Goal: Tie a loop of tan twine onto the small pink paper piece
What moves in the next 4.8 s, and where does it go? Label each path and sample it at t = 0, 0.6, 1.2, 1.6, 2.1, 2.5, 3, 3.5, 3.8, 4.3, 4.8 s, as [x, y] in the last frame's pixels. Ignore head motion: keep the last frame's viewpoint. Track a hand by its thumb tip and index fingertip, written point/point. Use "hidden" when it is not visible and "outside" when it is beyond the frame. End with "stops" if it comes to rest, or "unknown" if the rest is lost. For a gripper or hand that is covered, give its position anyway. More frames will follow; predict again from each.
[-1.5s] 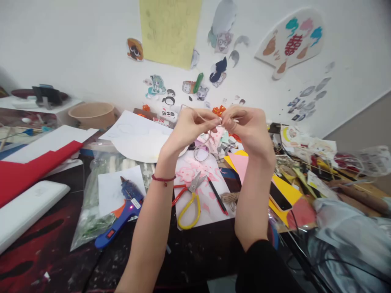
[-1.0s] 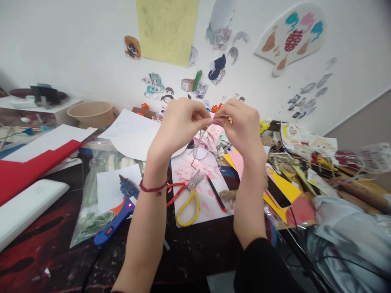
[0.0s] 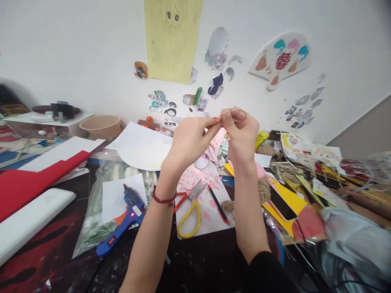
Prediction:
piece of tan twine: [222, 117] [215, 117] [214, 121] [214, 123] [213, 137] [213, 140] [209, 141] [211, 137] [214, 132] [219, 118] [217, 117]
left hand: [221, 125]/[215, 139] [223, 119]/[210, 121] [220, 120]/[207, 123] [220, 124]/[212, 132] [223, 139]/[213, 144] [220, 139]/[208, 144] [212, 130]/[204, 138] [219, 136]/[213, 131] [222, 136]/[209, 145] [217, 118]/[216, 128] [220, 121]/[215, 127]
right hand: [225, 111]/[223, 121] [219, 113]/[221, 117] [213, 117]/[215, 122] [219, 116]/[217, 124] [214, 137]/[215, 143] [218, 141]/[218, 148] [211, 142]/[216, 153] [214, 139]/[215, 147] [217, 132]/[217, 143] [229, 113]/[221, 128] [225, 113]/[219, 125]

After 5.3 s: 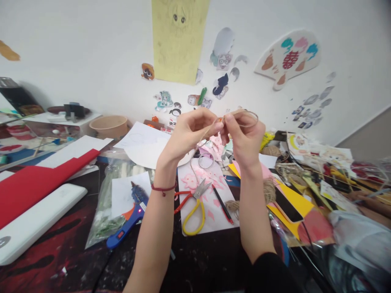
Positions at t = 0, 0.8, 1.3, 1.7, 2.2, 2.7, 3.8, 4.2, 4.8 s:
piece of tan twine: [222, 119] [214, 130] [215, 140] [217, 137] [217, 132] [219, 127] stops
left hand: [230, 125]/[218, 129] [226, 140]/[213, 141] [215, 138]/[212, 143] [215, 136]/[215, 138] [223, 134]/[216, 136] [223, 131]/[216, 132] [217, 126]/[222, 130] stops
right hand: [226, 113]/[222, 127] [214, 129]/[214, 140] [212, 142]/[219, 152] [214, 141]/[220, 148] [214, 136]/[217, 140] [220, 129]/[218, 133] [225, 127]/[221, 132] [220, 130]/[218, 131] [224, 132]/[220, 131]

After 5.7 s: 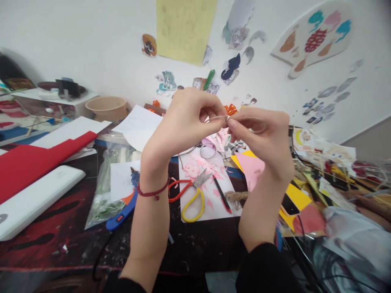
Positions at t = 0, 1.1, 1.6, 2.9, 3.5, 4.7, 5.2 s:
piece of tan twine: [227, 120] [245, 98] [264, 95] [254, 105] [246, 108] [241, 113] [235, 107]
left hand: [221, 121]/[224, 129] [248, 94]/[248, 102] [256, 104]/[251, 112] [228, 89]/[211, 116] [244, 119]/[234, 123] [249, 122]/[238, 127] [246, 108]/[231, 116]
right hand: [229, 123]/[227, 129] [251, 97]/[243, 106] [270, 88]/[256, 102] [264, 92]/[254, 111] [256, 93]/[241, 118] [242, 108]/[240, 122] [234, 112]/[232, 113]

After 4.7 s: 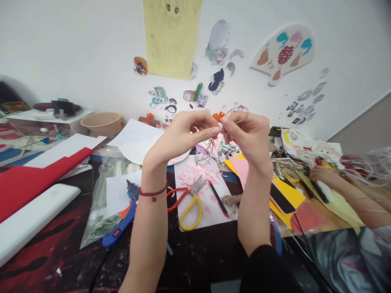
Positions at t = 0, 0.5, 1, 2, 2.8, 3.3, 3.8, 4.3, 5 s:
piece of tan twine: [222, 124] [216, 118] [215, 122] [216, 115] [213, 117] [220, 113] [232, 107] [224, 109] [223, 106]
left hand: [228, 131]/[221, 136] [225, 119]/[214, 126] [226, 123]/[214, 126] [221, 111]/[210, 113] [214, 111]/[208, 119] [224, 111]/[215, 116] [201, 104]/[200, 103] [212, 122]/[209, 132] [227, 110]/[216, 118]
right hand: [221, 120]/[222, 131] [214, 123]/[215, 123] [217, 121]/[218, 124] [212, 121]/[213, 125] [217, 118]/[216, 121] [220, 115]/[219, 120] [231, 106]/[229, 113] [223, 109]/[224, 114] [222, 109]/[220, 115]

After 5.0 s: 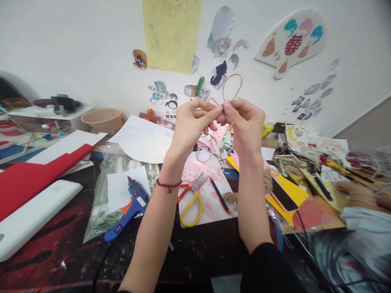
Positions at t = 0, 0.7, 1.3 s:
left hand: [230, 104]/[218, 113] [232, 111]/[222, 115] [215, 113]/[214, 120]

